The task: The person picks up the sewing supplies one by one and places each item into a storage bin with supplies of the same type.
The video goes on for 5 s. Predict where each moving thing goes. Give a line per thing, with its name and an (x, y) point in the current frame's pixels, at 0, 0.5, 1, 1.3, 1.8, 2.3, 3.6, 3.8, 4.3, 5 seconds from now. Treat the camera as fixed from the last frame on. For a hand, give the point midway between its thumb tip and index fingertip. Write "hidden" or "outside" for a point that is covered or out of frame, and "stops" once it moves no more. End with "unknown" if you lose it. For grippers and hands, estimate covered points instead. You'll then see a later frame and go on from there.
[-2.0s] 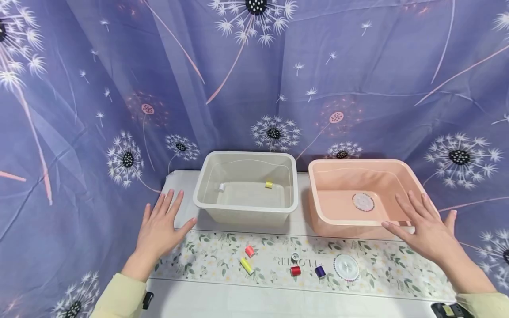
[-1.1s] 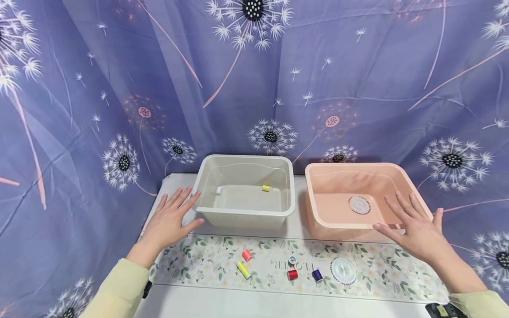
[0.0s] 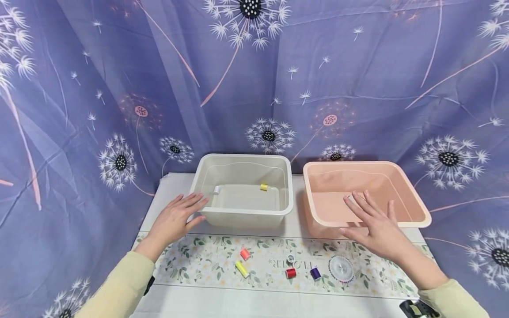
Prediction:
right hand: (346, 214) (327, 216) (308, 223) (294, 230) (279, 242) (268, 255) (252, 270) (252, 271) (250, 273) (244, 273)

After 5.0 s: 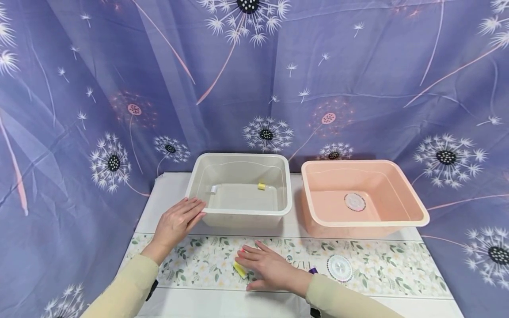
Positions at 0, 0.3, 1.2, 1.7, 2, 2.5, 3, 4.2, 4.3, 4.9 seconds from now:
long yellow thread spool: (240, 270) (240, 270) (240, 270) (240, 270) (239, 269) (239, 268) (237, 267) (237, 259) (238, 257) (246, 234)
right hand: (243, 275) (243, 274) (240, 273) (239, 272) (237, 271) (237, 267) (236, 269) (235, 261) (236, 259) (245, 235)

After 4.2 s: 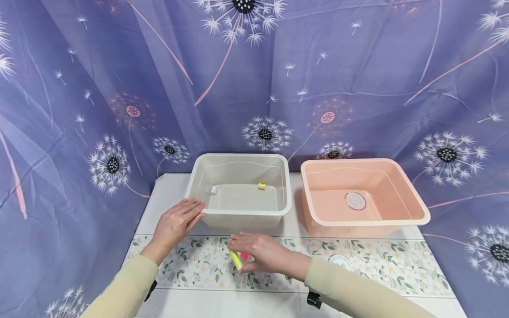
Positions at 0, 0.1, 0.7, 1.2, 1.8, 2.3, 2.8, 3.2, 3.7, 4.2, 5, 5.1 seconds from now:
long yellow thread spool: (236, 260) (237, 258) (245, 234) (249, 219) (249, 206) (244, 194) (240, 188) (236, 185) (233, 184) (224, 183) stops
right hand: (235, 262) (236, 259) (244, 235) (249, 219) (249, 208) (244, 196) (240, 189) (236, 187) (233, 185) (225, 186) (228, 184) (229, 183)

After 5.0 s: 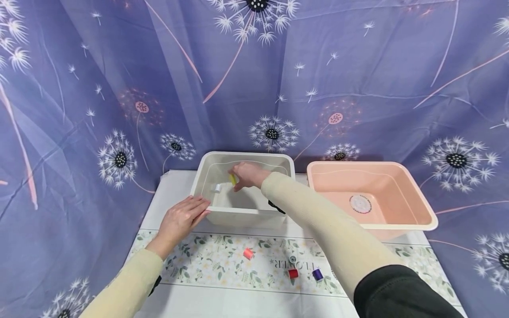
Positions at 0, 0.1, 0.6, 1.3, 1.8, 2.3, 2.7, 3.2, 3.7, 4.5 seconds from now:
long yellow thread spool: (233, 180) (233, 179) (242, 207) hidden hidden hidden hidden hidden hidden hidden
right hand: (234, 182) (234, 182) (236, 178) (243, 178) (252, 182) (260, 194) (266, 206) (274, 221) (277, 242) (266, 263)

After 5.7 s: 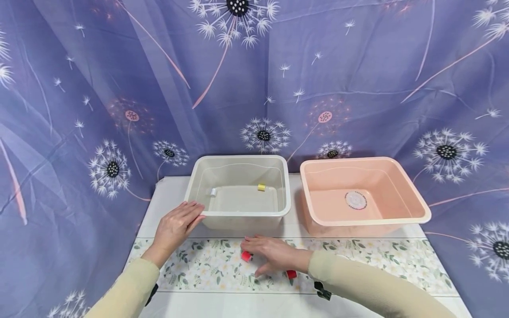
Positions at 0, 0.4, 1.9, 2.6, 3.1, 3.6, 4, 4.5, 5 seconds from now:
coral pink thread spool: (247, 256) (247, 256) (247, 259) (246, 257) (248, 255) (248, 248) (250, 231) (247, 213) (247, 199)
right hand: (251, 262) (250, 261) (245, 261) (245, 257) (247, 256) (247, 250) (248, 233) (247, 215) (246, 200)

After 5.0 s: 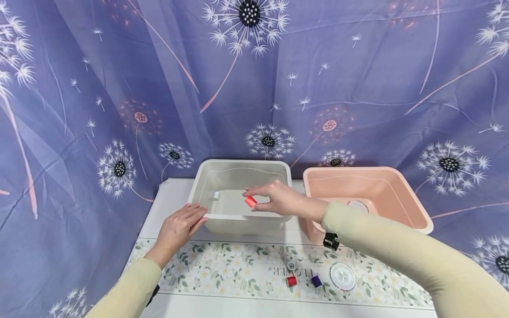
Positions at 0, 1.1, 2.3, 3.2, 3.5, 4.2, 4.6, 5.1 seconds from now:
coral pink thread spool: (251, 202) (243, 186) (240, 185) (240, 204) stops
right hand: (250, 203) (243, 190) (240, 182) (248, 181) (251, 181) (257, 189) (262, 197) (267, 204)

